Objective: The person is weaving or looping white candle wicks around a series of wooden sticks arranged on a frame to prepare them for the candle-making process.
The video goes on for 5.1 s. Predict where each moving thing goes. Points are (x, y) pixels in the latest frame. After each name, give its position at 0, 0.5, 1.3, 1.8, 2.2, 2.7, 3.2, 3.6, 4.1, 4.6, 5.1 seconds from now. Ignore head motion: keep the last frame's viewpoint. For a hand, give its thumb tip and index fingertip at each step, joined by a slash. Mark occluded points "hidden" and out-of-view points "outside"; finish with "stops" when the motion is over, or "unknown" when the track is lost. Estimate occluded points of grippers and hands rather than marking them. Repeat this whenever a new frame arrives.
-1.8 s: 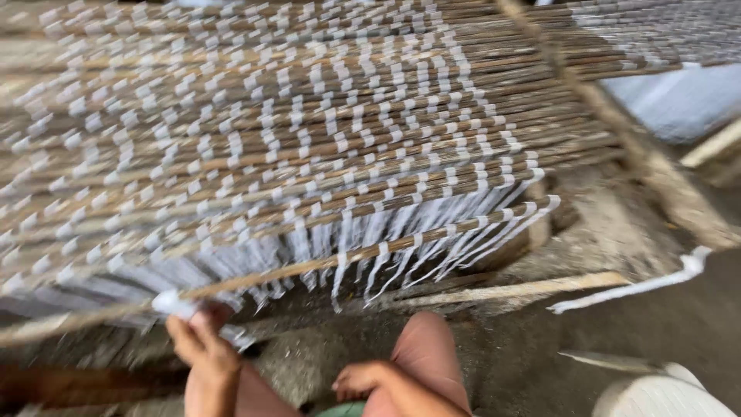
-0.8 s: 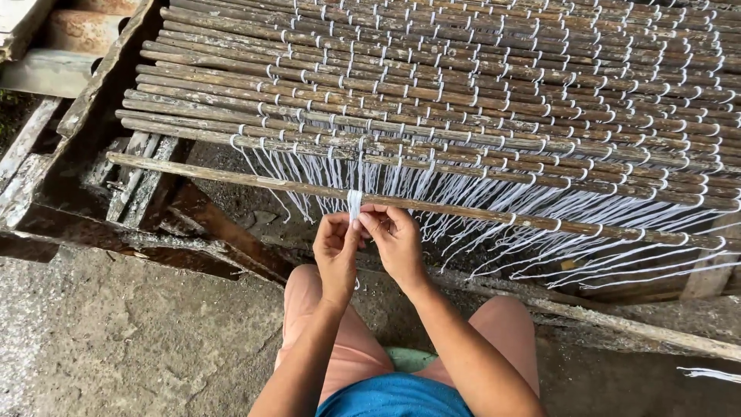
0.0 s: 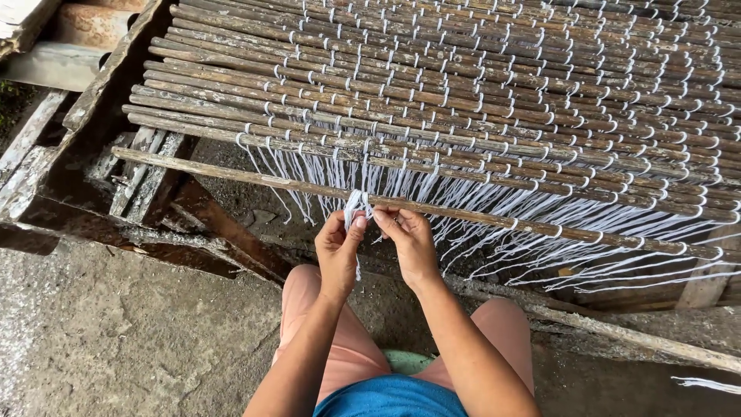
bundle of white wicks: (355, 214) (358, 223) (355, 221) (348, 221) (349, 224) (340, 223) (315, 220) (331, 232) (336, 233) (339, 225) (346, 229)
single white wick: hidden hidden hidden (383, 238) (404, 251) (430, 242) (405, 243) (390, 233) (396, 233) (402, 227) (406, 232)
single white wick: hidden hidden hidden hidden hidden hidden hidden (354, 214) (361, 216) (368, 212) (376, 213)
left hand: (360, 216)/(361, 215) (365, 228)/(366, 224) (380, 234)/(376, 227) (371, 240)/(366, 238) (370, 237)/(370, 233) (355, 235)/(352, 241) (329, 224)/(326, 229) (358, 253)/(358, 246) (369, 251)/(373, 230) (372, 249)/(367, 254) (375, 244)/(379, 231)
right hand: (375, 215)/(375, 211) (365, 223)/(365, 215) (379, 231)/(383, 219) (391, 227)/(385, 226) (405, 228)/(399, 225) (436, 231)/(434, 231) (403, 228)/(391, 231) (362, 244)/(363, 234) (366, 232)/(362, 223) (371, 225)/(362, 219) (379, 221)/(372, 231)

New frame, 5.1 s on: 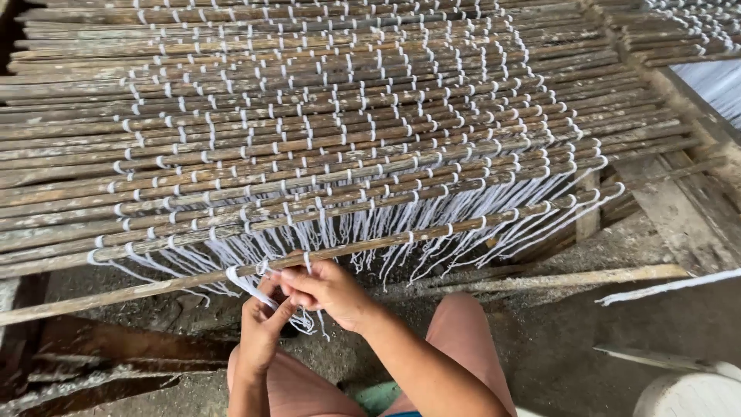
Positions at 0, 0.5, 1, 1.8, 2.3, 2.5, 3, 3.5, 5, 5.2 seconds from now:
bundle of white wicks: (259, 295) (243, 289) (243, 288) (241, 285) (246, 289) (247, 291) (240, 295) (222, 302) (227, 301) (233, 295)
single white wick: (311, 281) (351, 286) (367, 282) (366, 272) stops
single white wick: (276, 275) (323, 286) (345, 264) (346, 280) stops
single white wick: hidden (275, 287) (275, 287) (275, 287) (280, 284) (281, 286) (281, 291) (282, 294) (319, 289) (319, 289)
left hand: (295, 298)/(296, 283) (246, 293)/(274, 303) (243, 291)/(272, 305) (241, 289)/(270, 311) (245, 302)/(263, 299) (248, 299)/(264, 298) (228, 295)/(240, 290) (204, 289)/(216, 287) (230, 294)/(235, 288) (233, 291)/(235, 283)
right hand: (286, 278)/(282, 291) (340, 262)/(324, 273) (373, 250)/(348, 258) (363, 364)/(375, 361) (248, 293)/(256, 286) (248, 286)/(253, 285) (258, 285)/(254, 293) (282, 272)/(266, 281) (359, 387)/(365, 380) (359, 385)/(368, 384)

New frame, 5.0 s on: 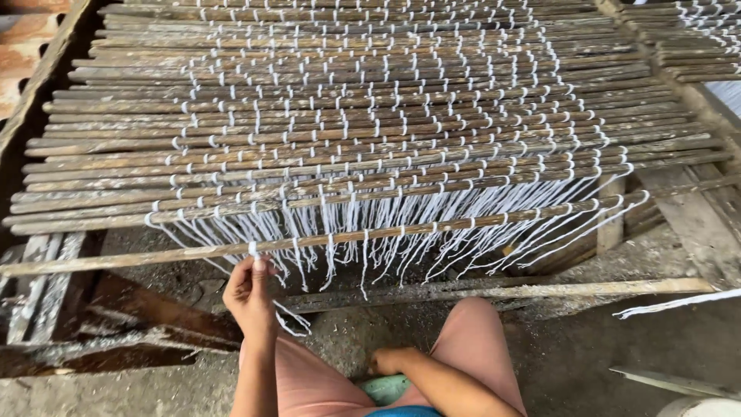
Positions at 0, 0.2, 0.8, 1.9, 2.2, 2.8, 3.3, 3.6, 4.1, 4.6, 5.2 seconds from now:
right hand: (367, 376)/(374, 371) (368, 374)/(376, 374) (384, 365)/(392, 367) stops

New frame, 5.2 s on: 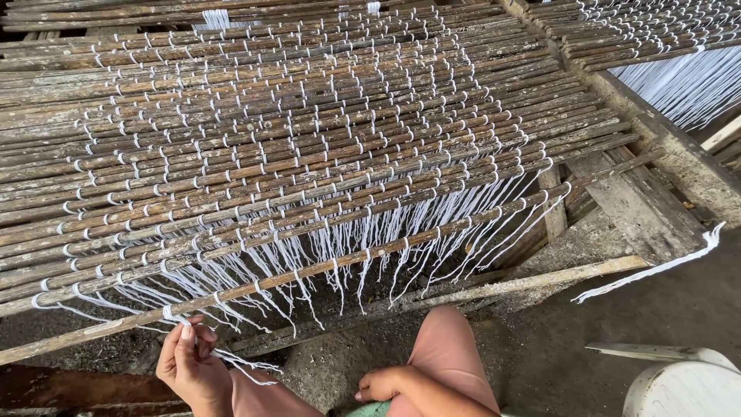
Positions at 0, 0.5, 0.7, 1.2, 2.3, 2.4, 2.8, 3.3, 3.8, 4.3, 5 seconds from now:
bundle of white wicks: (198, 335) (196, 336) (191, 343) (182, 328) (133, 330) (133, 330) (132, 329) (131, 342) (89, 348) (74, 343) (60, 354)
single white wick: hidden hidden hidden hidden (124, 360) (134, 357) (226, 334) (98, 363) stops
left hand: (188, 331)/(196, 323) (188, 330)/(196, 321) (180, 333)/(190, 324) (178, 345)/(180, 339) (127, 336)/(142, 329) (129, 335)/(143, 326) (132, 346)/(139, 335) (124, 355)/(133, 347) (79, 355)/(84, 351) (61, 347)/(67, 344) (45, 362)/(53, 357)
right hand: (354, 398)/(368, 399) (354, 398)/(368, 399) (347, 393)/(357, 396) (188, 338)/(185, 330) (203, 321)/(193, 330) (205, 327)/(195, 335) (270, 378)/(278, 366) (133, 349)/(135, 343) (141, 340)/(128, 351) (159, 333)/(149, 346) (151, 343)/(140, 351)

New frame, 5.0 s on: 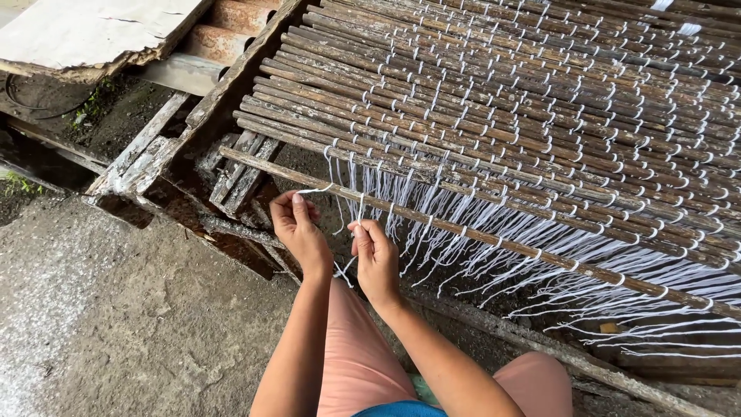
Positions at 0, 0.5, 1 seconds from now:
bundle of white wicks: (306, 197) (328, 209) (338, 217)
left hand: (296, 197)/(300, 196) (326, 207)/(325, 199) (286, 189)/(291, 172)
right hand: (359, 227)/(348, 227) (350, 259)/(349, 233) (656, 368)/(639, 343)

